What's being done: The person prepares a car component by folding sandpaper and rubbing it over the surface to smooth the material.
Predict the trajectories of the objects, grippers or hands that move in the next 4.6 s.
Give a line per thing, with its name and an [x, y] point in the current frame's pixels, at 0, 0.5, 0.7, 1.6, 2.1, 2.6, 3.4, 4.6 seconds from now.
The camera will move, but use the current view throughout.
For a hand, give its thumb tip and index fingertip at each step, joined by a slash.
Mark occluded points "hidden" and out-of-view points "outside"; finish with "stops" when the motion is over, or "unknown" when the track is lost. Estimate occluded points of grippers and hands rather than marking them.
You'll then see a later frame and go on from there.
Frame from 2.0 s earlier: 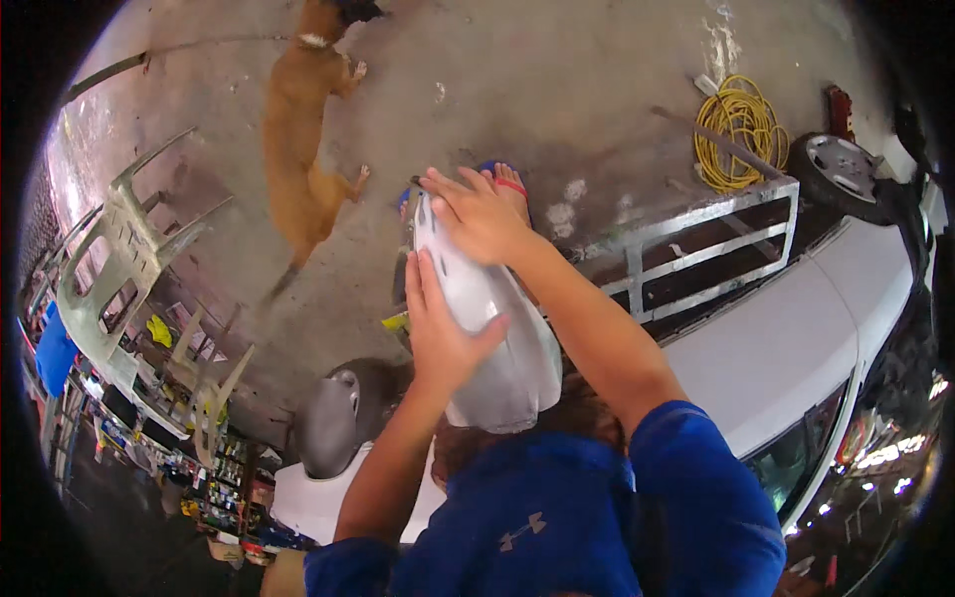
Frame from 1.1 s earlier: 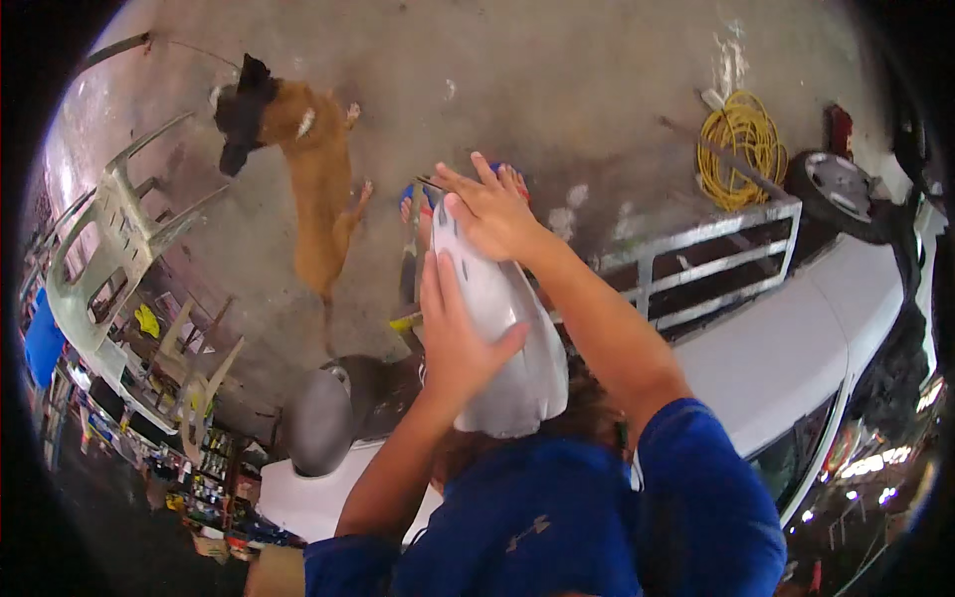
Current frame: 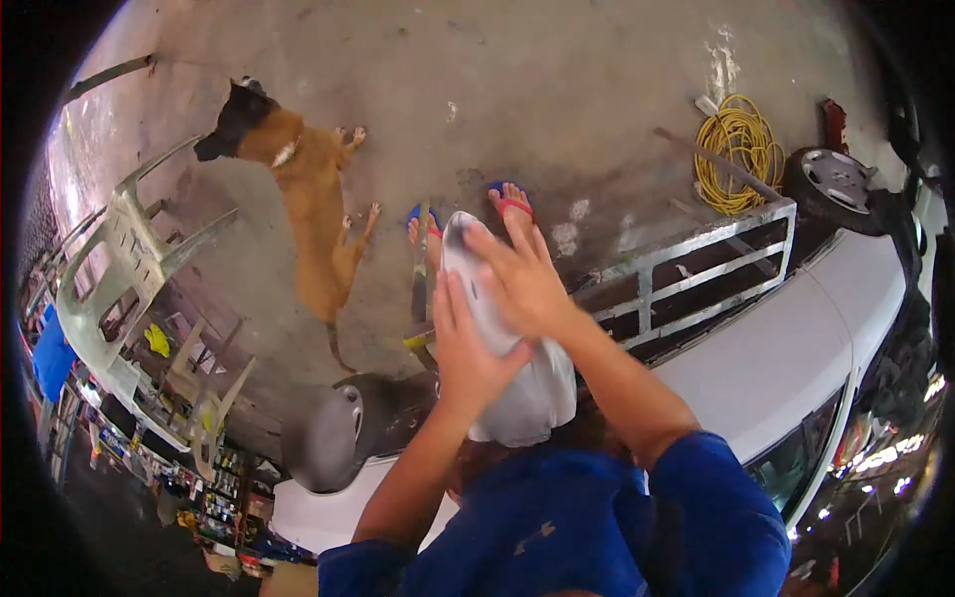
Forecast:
folded dark sandpaper: [475, 243] [519, 199] [518, 202] [466, 268] [469, 234] [459, 222] [487, 265] [478, 297]
left hand: [532, 346]/[456, 278] [477, 248]/[457, 203] [475, 244]/[460, 205] [542, 380]/[459, 312] [553, 386]/[462, 326] [545, 379]/[453, 312] [549, 377]/[456, 312] [554, 372]/[463, 310]
right hand: [487, 268]/[474, 238] [539, 218]/[505, 223] [536, 219]/[502, 235] [490, 290]/[471, 259] [491, 288]/[468, 254] [473, 268]/[452, 235] [518, 310]/[497, 271] [501, 298]/[477, 263]

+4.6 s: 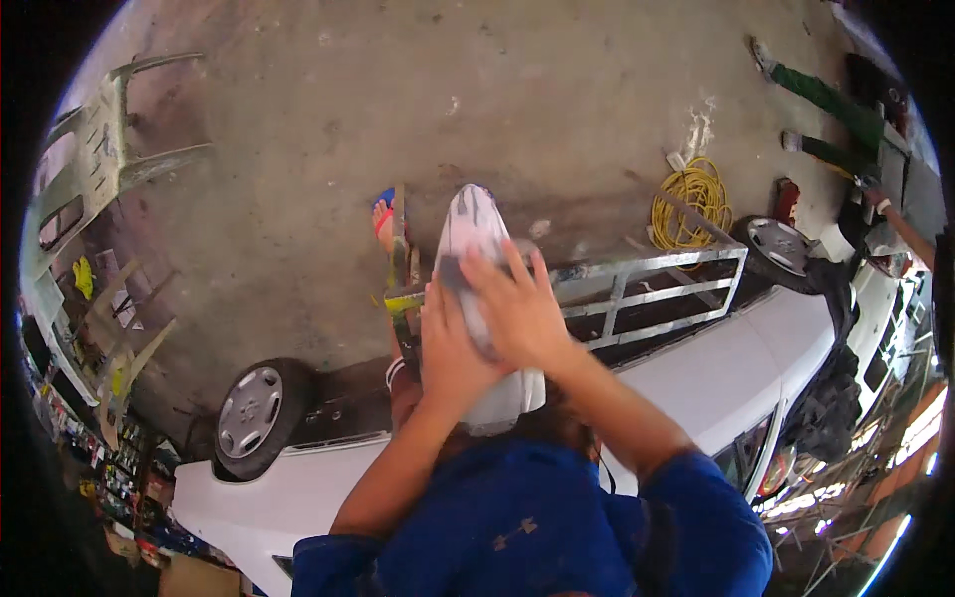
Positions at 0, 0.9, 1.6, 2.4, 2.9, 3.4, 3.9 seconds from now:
silver-white curved fender panel: [480, 310] [480, 292] [455, 280] [457, 318] [465, 316] [463, 315] [453, 320]
folded dark sandpaper: [460, 275] [470, 335] [452, 329] [453, 247] [457, 206] [456, 233] [533, 301]
left hand: [519, 363]/[445, 282] [485, 237]/[489, 195] [461, 208]/[463, 175] [448, 311]/[421, 262] [452, 314]/[424, 263] [457, 322]/[424, 269] [466, 272]/[467, 232]
right hand: [482, 280]/[467, 241] [470, 365]/[480, 323] [450, 360]/[455, 329] [453, 255]/[459, 221] [454, 245]/[459, 215] [460, 258]/[466, 223] [533, 330]/[536, 294]

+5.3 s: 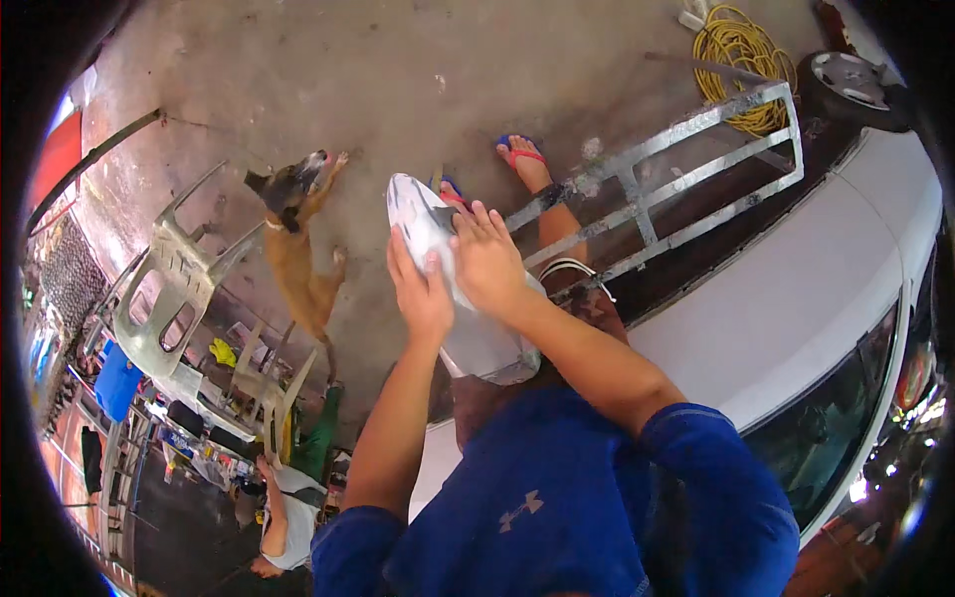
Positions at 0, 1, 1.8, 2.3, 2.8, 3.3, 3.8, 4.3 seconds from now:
folded dark sandpaper: [451, 221] [452, 249] [464, 236] [475, 279] [475, 257] [506, 250] [479, 243] [508, 275]
left hand: [434, 256]/[394, 230] [465, 289]/[403, 260] [510, 334]/[432, 267] [506, 338]/[430, 271] [510, 339]/[432, 265] [507, 345]/[425, 264] [502, 347]/[425, 267] unknown
right hand: [460, 261]/[464, 227] [460, 277]/[459, 244] [469, 268]/[474, 238] [479, 297]/[479, 264] [480, 273]/[483, 248] [515, 275]/[505, 243] [500, 280]/[486, 250] [519, 295]/[503, 268]

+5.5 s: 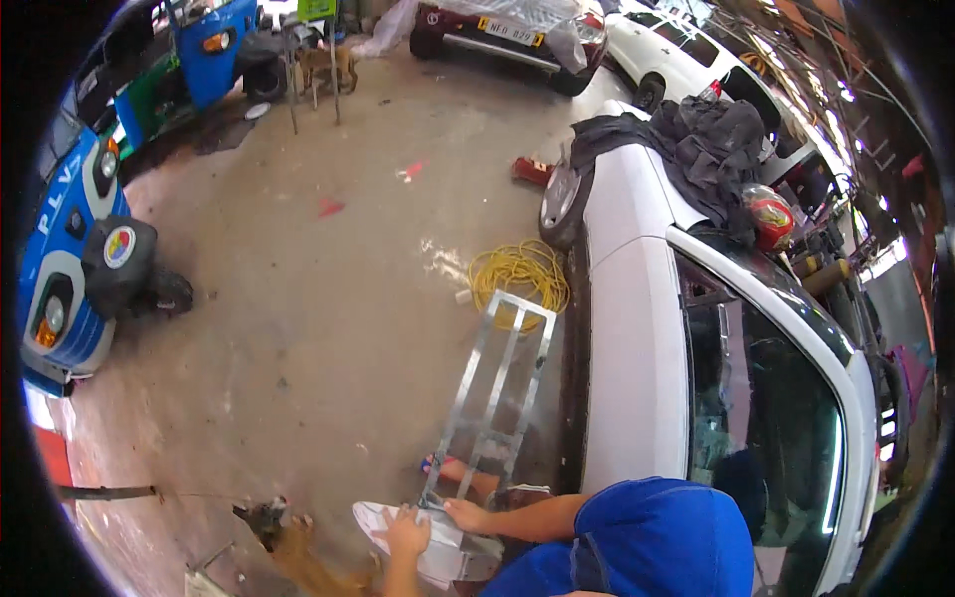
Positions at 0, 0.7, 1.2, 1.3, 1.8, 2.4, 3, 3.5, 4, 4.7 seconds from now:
silver-white curved fender panel: [427, 543] [424, 543] [412, 529] [402, 533] [408, 508] [421, 506] [425, 507] stops
folded dark sandpaper: [437, 506] [435, 511] [426, 500] [415, 502] [425, 483] [451, 482] [387, 469] [428, 503] [384, 461] [373, 462]
left hand: [433, 522]/[417, 510] [381, 517]/[398, 523] [377, 514]/[362, 517] [364, 510]/[346, 523] [393, 480]/[348, 492] [430, 509]/[383, 523] [473, 527]/[408, 508] [488, 547]/[417, 514] stops
right hand: [445, 506]/[441, 505] [435, 520]/[427, 505] [429, 510]/[417, 496] [423, 507]/[409, 493] [433, 493]/[421, 477] [463, 492]/[449, 475] [405, 484]/[392, 470] [436, 512]/[421, 493] [403, 483]/[393, 466] [391, 486]/[383, 461]

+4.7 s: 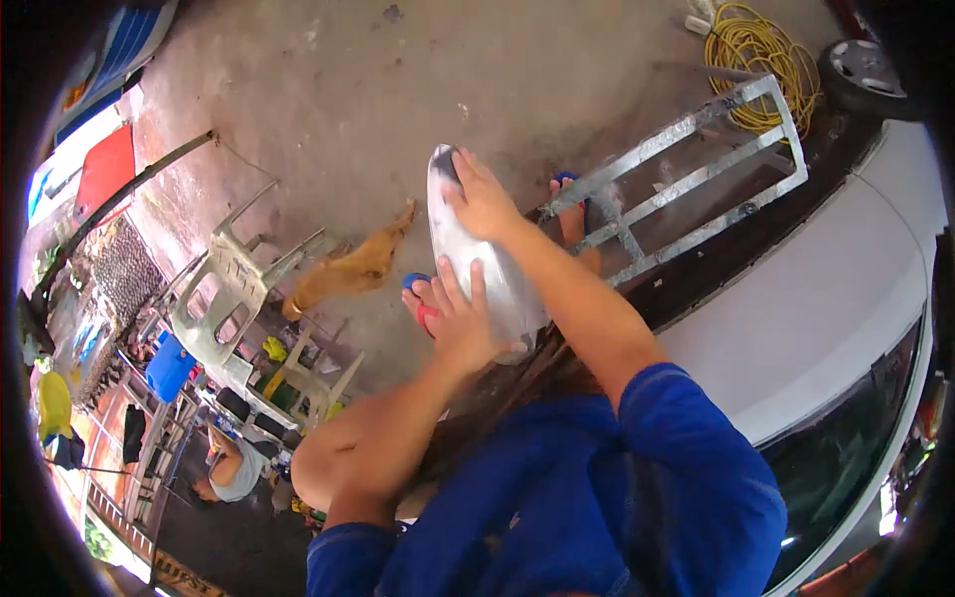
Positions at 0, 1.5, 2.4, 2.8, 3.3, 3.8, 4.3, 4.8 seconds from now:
silver-white curved fender panel: [485, 260] [478, 263] [478, 265] [477, 267] [473, 268] [473, 278] [488, 257] [493, 237]
folded dark sandpaper: [449, 166] [459, 219] [447, 173] [477, 278] [500, 259] [477, 312] [502, 290] [507, 272]
left hand: [516, 350]/[469, 267] [510, 359]/[466, 280] [505, 346]/[465, 276] [467, 200]/[466, 175] [485, 204]/[445, 173] [488, 212]/[458, 196] [509, 321]/[467, 286] [535, 305]/[470, 259]
right hand: [456, 210]/[464, 169] [437, 252]/[466, 199] [439, 219]/[464, 172] [482, 327]/[487, 274] [494, 316]/[509, 258] [494, 355]/[490, 305] [520, 323]/[506, 278] [540, 301]/[510, 268]

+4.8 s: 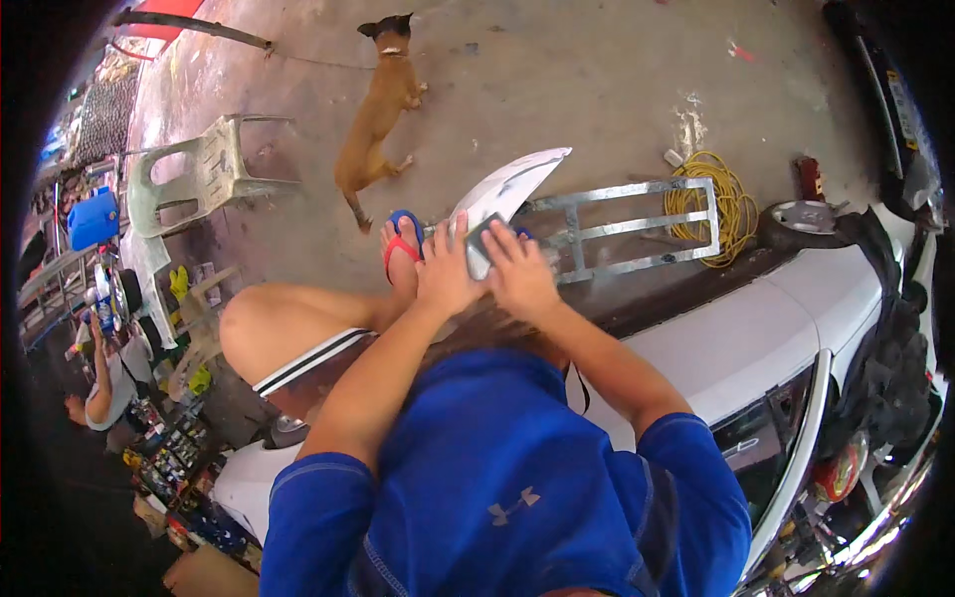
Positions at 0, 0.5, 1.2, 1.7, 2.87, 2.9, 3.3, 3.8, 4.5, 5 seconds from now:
silver-white curved fender panel: [486, 209] [502, 221] [515, 221] [514, 215] [535, 223] [523, 225] stops
folded dark sandpaper: [486, 236] [548, 207] [532, 232] [571, 201] [603, 217] [590, 215] [600, 213] [592, 231] [588, 224] [556, 230]
left hand: [489, 279]/[462, 216] [511, 283]/[499, 205] [505, 289]/[501, 209] [504, 279]/[492, 201] [509, 288]/[512, 209] [507, 288]/[509, 209] [508, 288]/[506, 211] [545, 263]/[570, 214] [518, 280]/[530, 207] [511, 280]/[522, 206]
right hand: [499, 272]/[492, 232] [548, 239]/[544, 202] [537, 259]/[530, 227] [561, 243]/[556, 200] [564, 247]/[571, 214] [564, 248]/[574, 215] [587, 232]/[608, 199] [592, 245]/[590, 225] [569, 249]/[577, 222] [554, 255]/[566, 217]

